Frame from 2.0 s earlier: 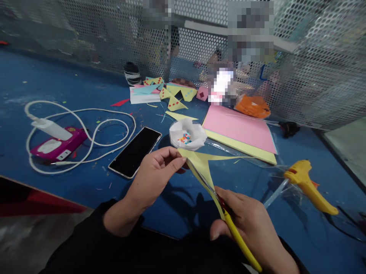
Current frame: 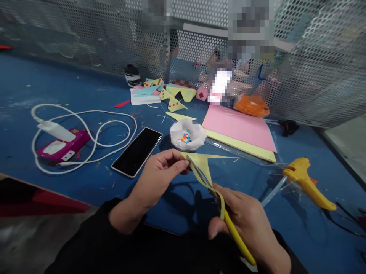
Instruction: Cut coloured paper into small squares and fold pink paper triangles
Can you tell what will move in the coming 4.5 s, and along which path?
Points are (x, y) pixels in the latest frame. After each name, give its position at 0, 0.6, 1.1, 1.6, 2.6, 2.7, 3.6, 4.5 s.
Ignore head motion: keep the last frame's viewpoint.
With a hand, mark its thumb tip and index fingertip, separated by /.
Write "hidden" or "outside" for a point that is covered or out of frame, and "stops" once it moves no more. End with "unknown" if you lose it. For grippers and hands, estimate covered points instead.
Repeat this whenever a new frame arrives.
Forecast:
scissors with yellow and red handles: (220, 202) (221, 203) (220, 203) (221, 204) (267, 180) (261, 179) (249, 178) (251, 169)
pointed yellow paper piece with long tail: (201, 162) (203, 162) (207, 165) (205, 165) (231, 184) (231, 184) (211, 176) (150, 118)
narrow yellow paper strip: (206, 185) (207, 185) (208, 186) (208, 187) (202, 176) (207, 181) (228, 198) (229, 189)
left hand: (192, 162)/(191, 164) (188, 157)/(188, 161) (190, 160)/(190, 164) (191, 162)/(190, 165) (185, 157)/(185, 162) (190, 160)/(190, 167) (205, 180)/(209, 181) (211, 165)/(209, 169)
right hand: (205, 223)/(209, 188) (204, 223)/(210, 188) (202, 229)/(210, 188) (204, 223)/(211, 189) (237, 186)/(242, 168) (231, 187)/(237, 166) (226, 186)/(228, 168) (229, 171)/(229, 162)

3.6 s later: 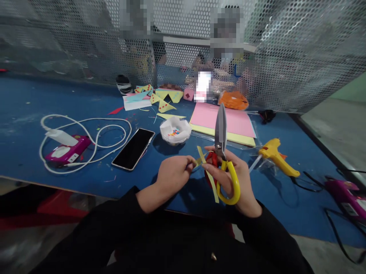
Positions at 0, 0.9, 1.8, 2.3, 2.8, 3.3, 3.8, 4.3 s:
scissors with yellow and red handles: (220, 155) (224, 149) (225, 153) (223, 153) (223, 153) (226, 152) (237, 150) (238, 151)
pointed yellow paper piece with long tail: (198, 162) (140, 119) stops
narrow yellow paper strip: (209, 175) (211, 169) (185, 183) (185, 184) (186, 182) (187, 175) (187, 175) (185, 178)
left hand: (192, 165)/(196, 166) (191, 149)/(191, 153) (200, 158)/(202, 157) (201, 160)/(201, 160) (195, 156)/(198, 155) (182, 146)/(188, 151) (192, 163)/(188, 161) (195, 161)/(193, 158)
right hand: (203, 163)/(206, 150) (207, 152)/(209, 147) (213, 150)/(210, 146) (210, 152)/(207, 149) (212, 152)/(207, 148) (214, 150)/(210, 147) (218, 152)/(221, 140) (219, 153)/(221, 142)

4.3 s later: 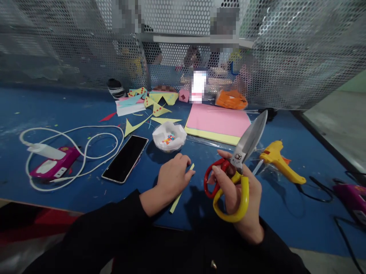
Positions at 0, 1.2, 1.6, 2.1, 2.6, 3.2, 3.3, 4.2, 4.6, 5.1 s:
scissors with yellow and red handles: (236, 164) (218, 165) (216, 166) (208, 178) (198, 184) (197, 186) (197, 186) (231, 177) (235, 176) (212, 148)
narrow yellow paper strip: (181, 192) (194, 174) (196, 176) (181, 167) (166, 157) (168, 159) (168, 159) (127, 149) (133, 151) (142, 168)
white paper bowl of coloured squares: (169, 137) (169, 137) (169, 137) (169, 137) (169, 137) (169, 137) (169, 137) (170, 136) (174, 140) (183, 152)
left hand: (192, 170)/(190, 166) (197, 177)/(197, 177) (198, 177)/(197, 172) (186, 167)/(185, 170) (170, 162)/(169, 162) (170, 164)/(170, 164) (170, 164)/(170, 164) (169, 151)/(173, 146) (176, 153)/(172, 157) (192, 172)/(189, 164)
right hand: (216, 166)/(218, 152) (200, 173)/(202, 158) (201, 175)/(202, 160) (194, 187)/(199, 162) (185, 205)/(193, 168) (186, 202)/(190, 171) (187, 201)/(190, 172) (218, 192)/(218, 165) (220, 184)/(222, 166) (200, 159)/(203, 144)

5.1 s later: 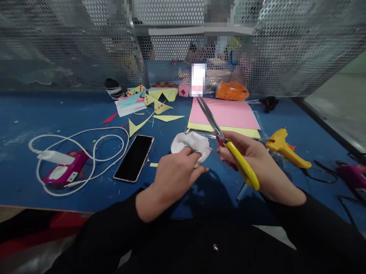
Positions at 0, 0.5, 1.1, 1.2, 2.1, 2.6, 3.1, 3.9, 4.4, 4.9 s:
scissors with yellow and red handles: (222, 140) (222, 137) (218, 133) (218, 133) (213, 132) (214, 138) (214, 163) (208, 172) stops
narrow yellow paper strip: (156, 165) (187, 160) (180, 141) (179, 142) (199, 153) (183, 139) (181, 138) (184, 143) stops
left hand: (202, 165)/(198, 158) (185, 152)/(196, 156) (190, 135)/(189, 139) (189, 135)/(188, 136) (197, 152)/(199, 156) (186, 141)/(184, 145) (182, 138)/(182, 144) (183, 145)/(182, 152) (183, 143)/(181, 154) (182, 143)/(182, 150)
right hand: (212, 152)/(212, 137) (215, 145)/(215, 136) (208, 146)/(208, 132) unknown

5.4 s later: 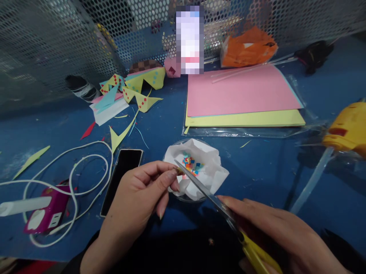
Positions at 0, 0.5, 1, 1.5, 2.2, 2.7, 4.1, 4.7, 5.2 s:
left hand: (178, 168)/(179, 179) (178, 169)/(178, 171) (179, 171)/(179, 174) (179, 168)/(179, 173) (178, 169)/(177, 174) (178, 169)/(178, 172) (179, 170)/(176, 176) (178, 169)/(176, 172) (179, 170)/(178, 173)
right hand: (241, 250)/(224, 202) (242, 242)/(225, 197) (241, 237)/(213, 199) (247, 236)/(221, 200) (243, 246)/(230, 199) (247, 241)/(226, 200) (243, 233)/(215, 199) (247, 254)/(231, 203) (241, 240)/(211, 198)

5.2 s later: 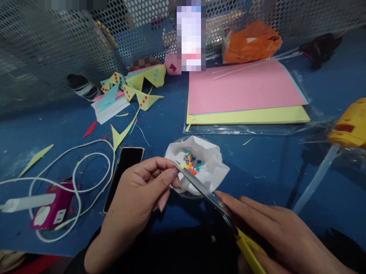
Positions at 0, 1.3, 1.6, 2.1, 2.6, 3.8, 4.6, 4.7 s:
right hand: (243, 236)/(212, 195) (247, 248)/(232, 197) (247, 243)/(226, 199) (240, 236)/(215, 196) (241, 236)/(215, 196) (247, 250)/(230, 198) (245, 235)/(217, 198) (246, 235)/(217, 198)

